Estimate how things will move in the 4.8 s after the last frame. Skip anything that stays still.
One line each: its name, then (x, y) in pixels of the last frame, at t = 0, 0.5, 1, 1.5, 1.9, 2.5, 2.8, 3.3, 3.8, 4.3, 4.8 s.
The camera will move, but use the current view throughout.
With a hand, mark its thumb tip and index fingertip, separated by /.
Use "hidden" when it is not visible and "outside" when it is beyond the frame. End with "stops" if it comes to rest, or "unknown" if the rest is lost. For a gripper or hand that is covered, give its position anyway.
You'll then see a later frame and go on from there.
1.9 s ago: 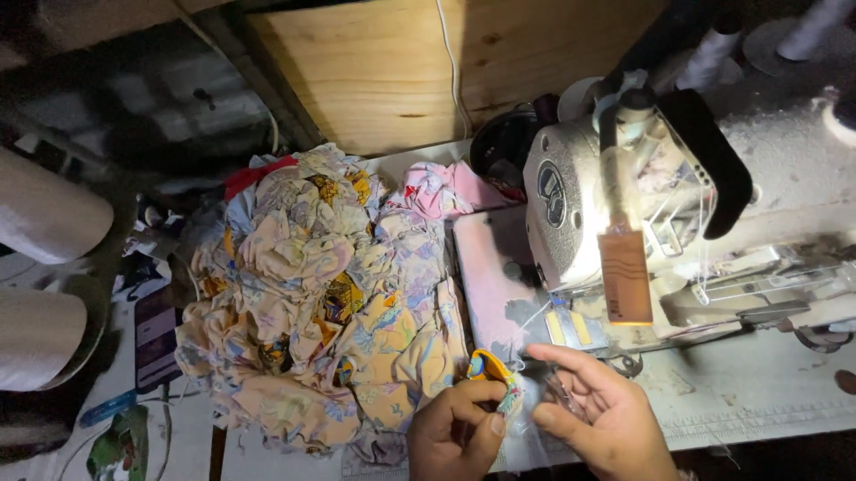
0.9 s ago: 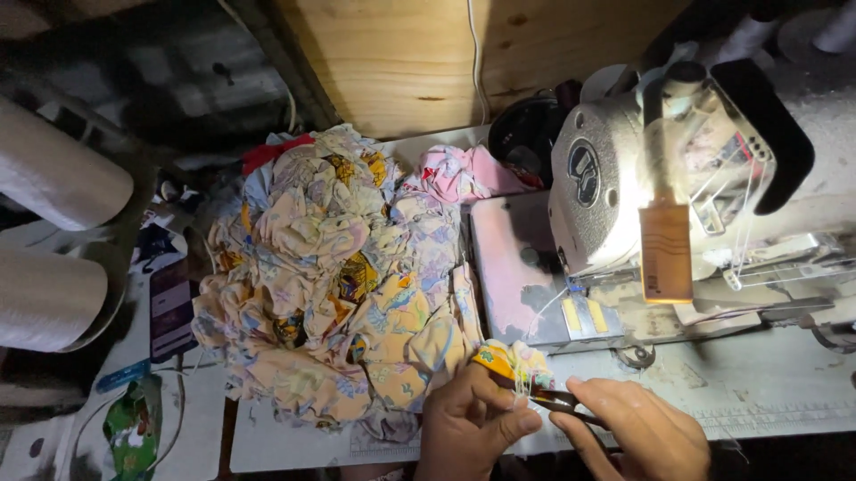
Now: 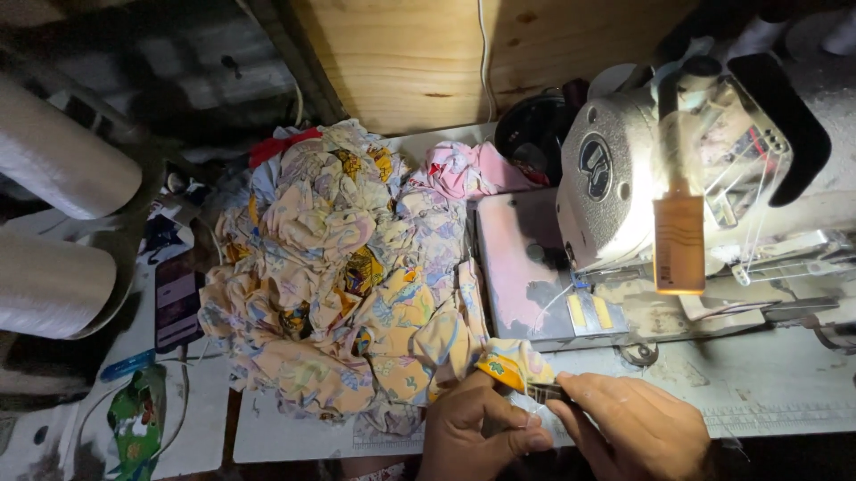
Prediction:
red and black thread snips: (559, 394) (614, 384) (617, 400) (579, 385) (684, 396) (739, 360) stops
orange floral fabric piece: (488, 358) (528, 374) (533, 369) (514, 355) (503, 376) (505, 418) (484, 458) outside (488, 389) (508, 411) (505, 417)
left hand: (547, 431)/(523, 427) (515, 357)/(505, 364) (514, 356)/(520, 370) (546, 389)/(540, 395) (535, 436)/(522, 455) (496, 405)/(489, 409) outside outside (589, 435)/(551, 418) (525, 410)/(495, 414) (538, 436)/(547, 409)
right hand: (555, 401)/(566, 376) (577, 376)/(581, 410) (580, 386)/(575, 386) (584, 394)/(597, 378) (661, 390)/(683, 377) (539, 438)/(528, 409) (519, 472)/(514, 460) unknown

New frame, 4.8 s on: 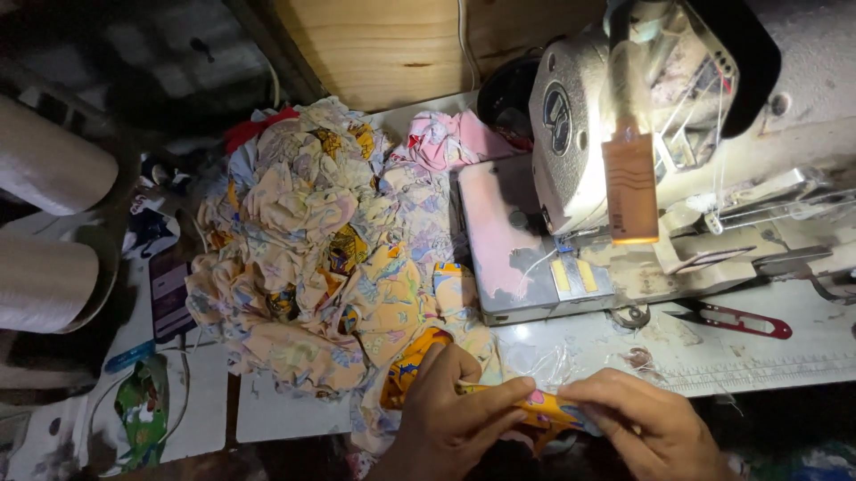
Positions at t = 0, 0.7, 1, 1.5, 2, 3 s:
orange floral fabric piece: (488, 387) (497, 407) (504, 429) (525, 334) (523, 323) (518, 308)
left hand: (521, 405)/(529, 378) (500, 471)/(514, 430) (488, 472)/(493, 447) (521, 227)/(509, 232) (535, 205)/(546, 182) (514, 216)/(505, 164)
right hand: (584, 415)/(561, 392) (576, 470)/(563, 418) outside/(578, 434) (565, 316)/(544, 336) (572, 317)/(546, 332) (565, 323)/(535, 310)

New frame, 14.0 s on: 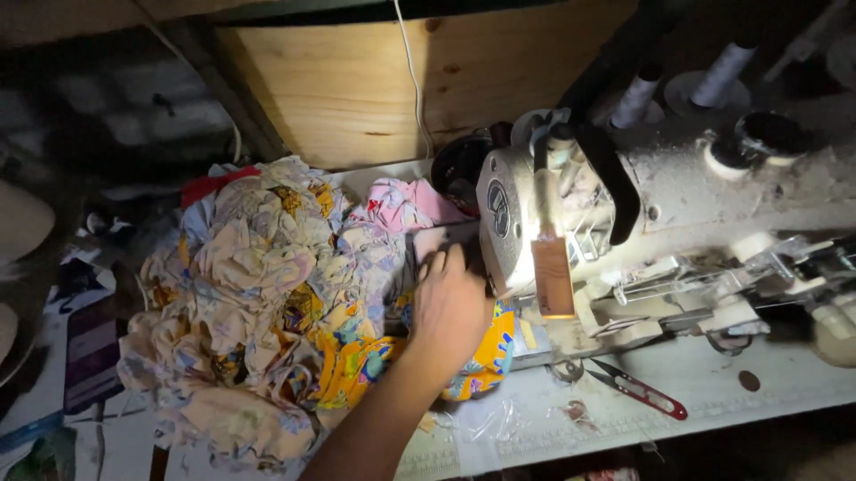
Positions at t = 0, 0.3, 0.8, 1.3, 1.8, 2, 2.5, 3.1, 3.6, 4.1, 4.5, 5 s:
red and black thread snips: (642, 393) (652, 404) (647, 382) (509, 350) (540, 371) (512, 414) (506, 441) (541, 420) (519, 412) (500, 417) (505, 423) (511, 429)
orange floral fabric piece: (461, 363) (450, 348) (428, 352) (424, 353) (418, 347) (409, 360) (396, 383) (386, 389) (395, 387) (386, 384) (392, 389) (396, 388)
left hand: (488, 300)/(472, 300) (453, 246)/(456, 245) (428, 294)/(431, 300) (453, 345)/(442, 316) (446, 379)/(451, 389) (459, 428)/(454, 410) (463, 463)/(452, 465) (482, 461)/(510, 458) (462, 435)/(500, 397) (457, 440)/(487, 403) (454, 453)/(487, 418) (455, 455)/(491, 426)

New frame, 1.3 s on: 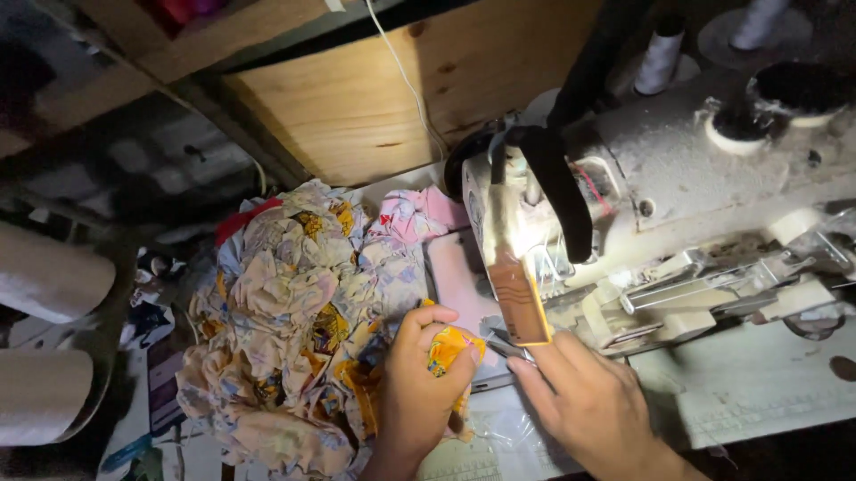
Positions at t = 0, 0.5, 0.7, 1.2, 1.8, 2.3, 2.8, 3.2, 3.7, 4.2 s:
red and black thread snips: (522, 354) (559, 374) (528, 424) (522, 454) (564, 427) (544, 417) (521, 425) (526, 431) (533, 438) (540, 445)
orange floral fabric piece: (441, 361) (428, 358) (420, 372) (408, 397) (404, 402) (404, 403) (403, 396) (408, 401) (412, 400) (420, 397)
left hand: (471, 351)/(458, 321) (461, 389)/(464, 400) (471, 442)/(463, 424) (474, 480)/outside (493, 477)/(524, 473) (476, 448)/(510, 408) (466, 456)/(494, 415) (466, 469)/(495, 432) (465, 471)/(498, 441) (459, 416)/(458, 386)
right hand: (518, 364)/(528, 357) (531, 384)/(530, 340) (496, 433)/(482, 385) (499, 457)/(485, 416) (538, 423)/(555, 421) (556, 415)/(544, 414) (532, 416)/(536, 442) (498, 420)/(508, 443) (500, 411)/(517, 442) (516, 436)/(523, 451)

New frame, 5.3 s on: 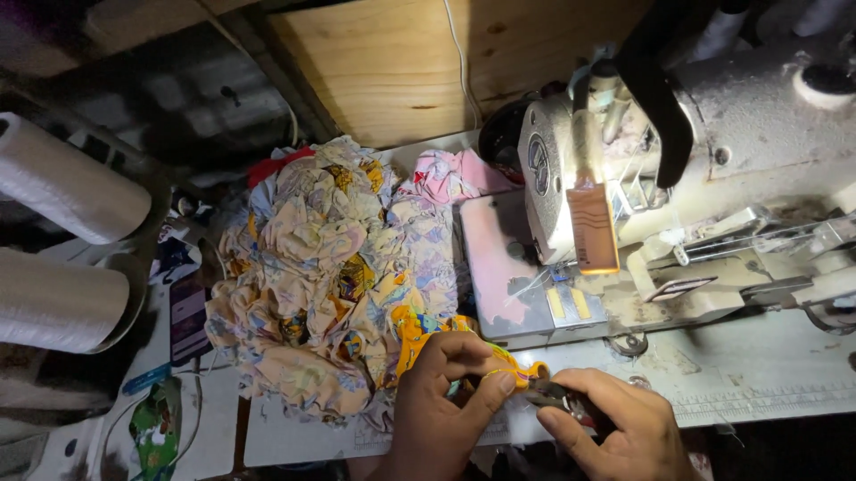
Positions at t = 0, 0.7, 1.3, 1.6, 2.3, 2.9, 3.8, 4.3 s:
red and black thread snips: (562, 401) (562, 405) (572, 391) (586, 401) (585, 435) (578, 431) (572, 417) (749, 337)
orange floral fabric piece: (448, 341) (447, 341) (446, 343) (452, 356) (458, 366) (460, 363) (460, 359) (486, 382)
left hand: (506, 375)/(490, 354) (504, 377)/(488, 356) (510, 385)/(492, 362) (531, 425)/(531, 396) (511, 422)/(502, 433) (526, 415)/(503, 424) (528, 408)/(511, 425) (435, 386)/(419, 376)
right hand: (546, 414)/(550, 387) (542, 417)/(545, 393) (555, 403)/(546, 383) (541, 417)/(552, 415) (551, 448)/(552, 403) (547, 431)/(551, 405) (567, 425)/(562, 416) (731, 351)/(727, 333)

